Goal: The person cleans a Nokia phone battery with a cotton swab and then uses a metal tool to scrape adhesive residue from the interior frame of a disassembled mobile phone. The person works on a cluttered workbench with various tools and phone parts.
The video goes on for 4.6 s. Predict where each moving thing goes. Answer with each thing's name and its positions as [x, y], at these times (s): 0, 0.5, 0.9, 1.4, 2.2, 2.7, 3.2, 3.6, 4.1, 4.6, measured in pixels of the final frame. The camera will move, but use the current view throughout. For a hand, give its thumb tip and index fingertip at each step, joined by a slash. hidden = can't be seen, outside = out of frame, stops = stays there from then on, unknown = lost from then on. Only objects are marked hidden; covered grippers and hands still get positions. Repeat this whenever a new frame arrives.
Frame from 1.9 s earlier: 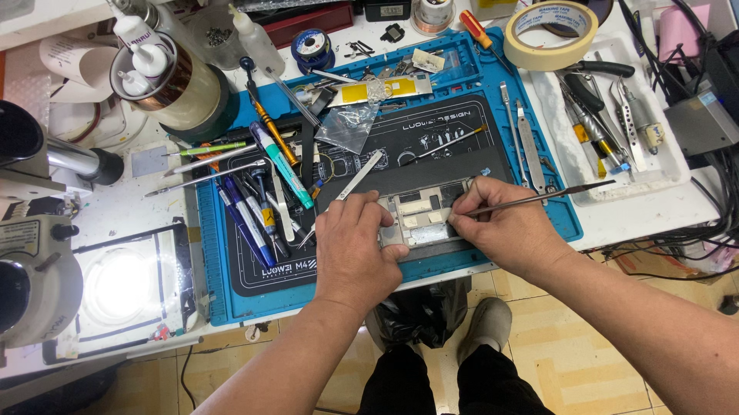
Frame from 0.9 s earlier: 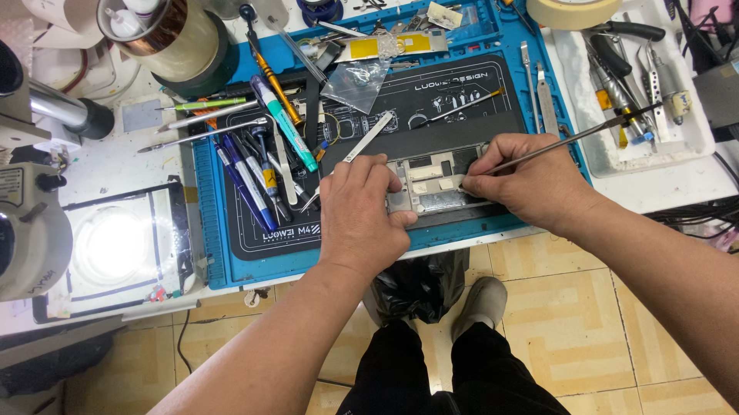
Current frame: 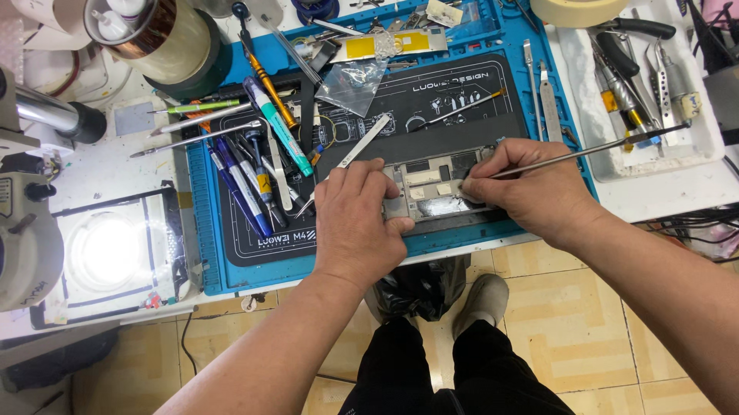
long thin metal scraping tool: [575, 154] [566, 163] [569, 161] [573, 158] [575, 151] [566, 160] [588, 116] [575, 116] [544, 117] [551, 120]
right hand: [464, 191]/[474, 189] [459, 191]/[470, 192] [463, 193]/[474, 193] [465, 192]/[475, 192] [467, 194]/[477, 190] [465, 199]/[474, 199] [493, 172]/[491, 170] [492, 167]/[489, 168] [477, 187]/[484, 177] [473, 193]/[484, 187]

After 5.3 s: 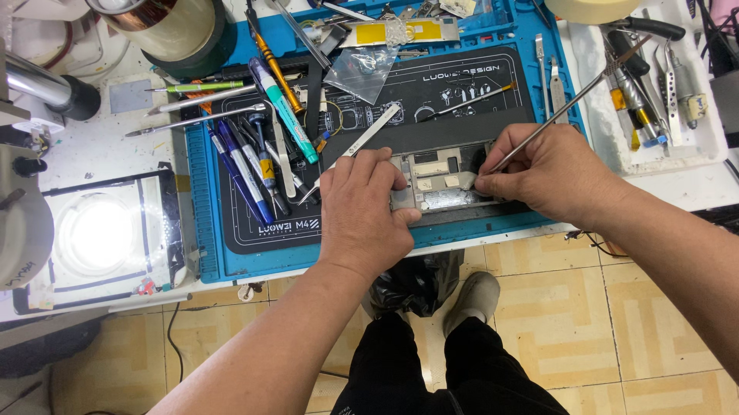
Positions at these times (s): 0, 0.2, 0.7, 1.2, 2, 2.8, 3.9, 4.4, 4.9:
long thin metal scraping tool: [562, 111] [568, 112] [571, 125] [578, 125] [580, 147] [575, 126] [585, 129] [579, 139] [569, 141]

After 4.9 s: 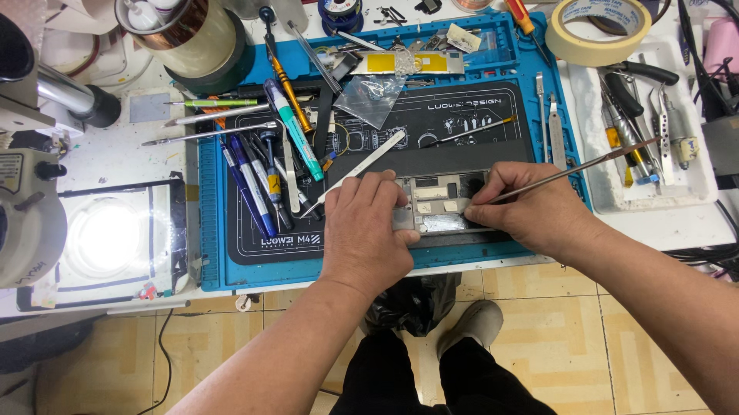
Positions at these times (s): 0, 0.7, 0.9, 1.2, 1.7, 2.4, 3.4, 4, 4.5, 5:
long thin metal scraping tool: [563, 174] [551, 164] [545, 157] [543, 145] [556, 154] [562, 162] [554, 163] [556, 163] [561, 158] [552, 164]
left hand: [416, 239]/[403, 203] [417, 243]/[405, 212] [419, 242]/[406, 208] [418, 244]/[403, 216] [418, 245]/[402, 215] [417, 241]/[404, 215] [418, 247]/[405, 214] [416, 244]/[416, 203] [423, 243]/[419, 204] [455, 236]/[459, 223]

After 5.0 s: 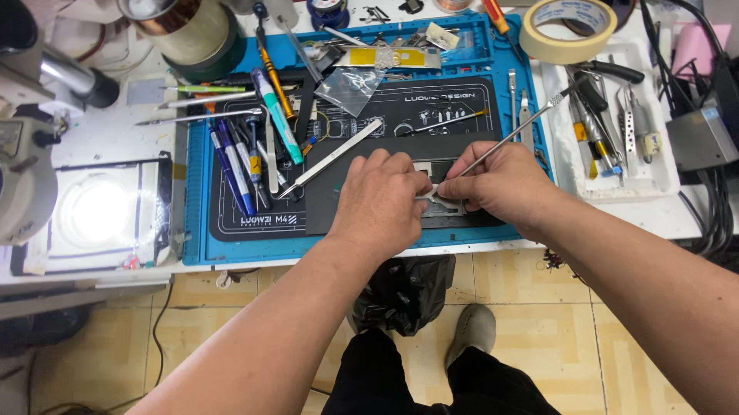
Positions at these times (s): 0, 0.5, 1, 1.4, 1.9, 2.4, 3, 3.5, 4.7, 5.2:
long thin metal scraping tool: [510, 136] [524, 139] [522, 128] [517, 135] [507, 140] [503, 141] [502, 138] [495, 145] [492, 141] [495, 137]
left hand: [422, 207]/[426, 195] [415, 210]/[412, 202] [422, 222]/[425, 194] [417, 212]/[424, 200] [416, 214]/[423, 216] [426, 220]/[424, 210] [423, 222]/[423, 208] [412, 227]/[413, 213] [418, 230]/[417, 215] [419, 221]/[417, 203]
right hand: [441, 191]/[453, 181] [444, 189]/[457, 181] [450, 191]/[460, 180] [453, 194]/[463, 183] [454, 193]/[461, 183] [450, 199]/[457, 190] [448, 198]/[455, 189] [441, 202]/[448, 197] [451, 205]/[456, 193] [445, 194]/[452, 187]

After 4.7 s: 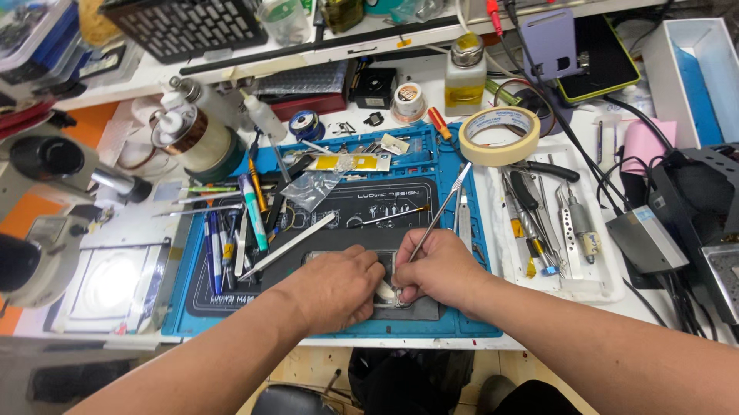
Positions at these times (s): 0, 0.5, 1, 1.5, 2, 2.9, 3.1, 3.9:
long thin metal scraping tool: [436, 219] [441, 216] [457, 224] [449, 226] [478, 216] [474, 221] [472, 224] [448, 238]
left hand: [362, 301]/[365, 286] [368, 292]/[369, 274] [376, 280]/[371, 277] [373, 290]/[375, 285] [374, 292]/[379, 287] [382, 276]/[389, 270] [359, 260]/[374, 258] [353, 229]/[335, 224]
right hand: [396, 278]/[402, 268] [394, 267]/[402, 261] [419, 254]/[423, 249] [413, 251]/[421, 249] [442, 241]/[449, 239] [437, 240]/[441, 240] [437, 240]/[442, 238] [412, 250]/[420, 246]

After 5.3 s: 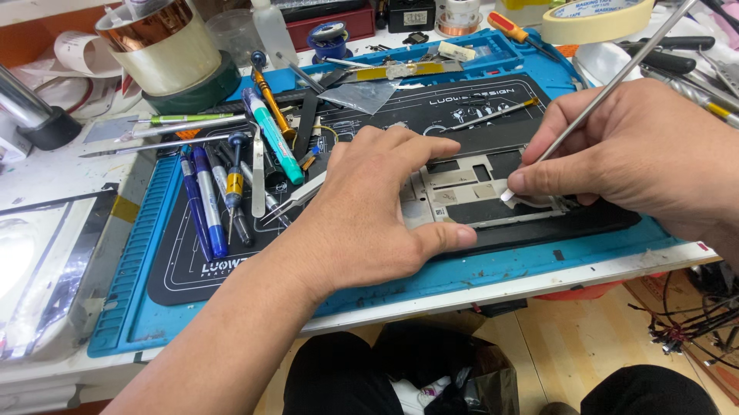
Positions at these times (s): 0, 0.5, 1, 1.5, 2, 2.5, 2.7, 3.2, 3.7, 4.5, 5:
long thin metal scraping tool: [603, 97] [608, 96] [617, 93] [623, 95] [624, 93] [619, 98] [638, 89] [636, 63] [521, 137] hidden hidden
left hand: [477, 246]/[456, 151] [470, 243]/[454, 154] [475, 240]/[454, 159] [477, 240]/[461, 160] [475, 243]/[459, 162] [477, 242]/[458, 160] [476, 234]/[455, 160] [505, 134]/[482, 145] [497, 143]/[487, 153] [451, 226]/[431, 149] [456, 232]/[440, 156]
right hand: [517, 184]/[539, 169] [513, 185]/[532, 175] [516, 177]/[534, 170] [512, 187]/[533, 179] [510, 185]/[532, 175] [517, 171]/[540, 160] [557, 146]/[568, 137] [541, 103]/[530, 123] [527, 118]/[517, 124] [523, 176]/[532, 181] [526, 185]/[542, 185]

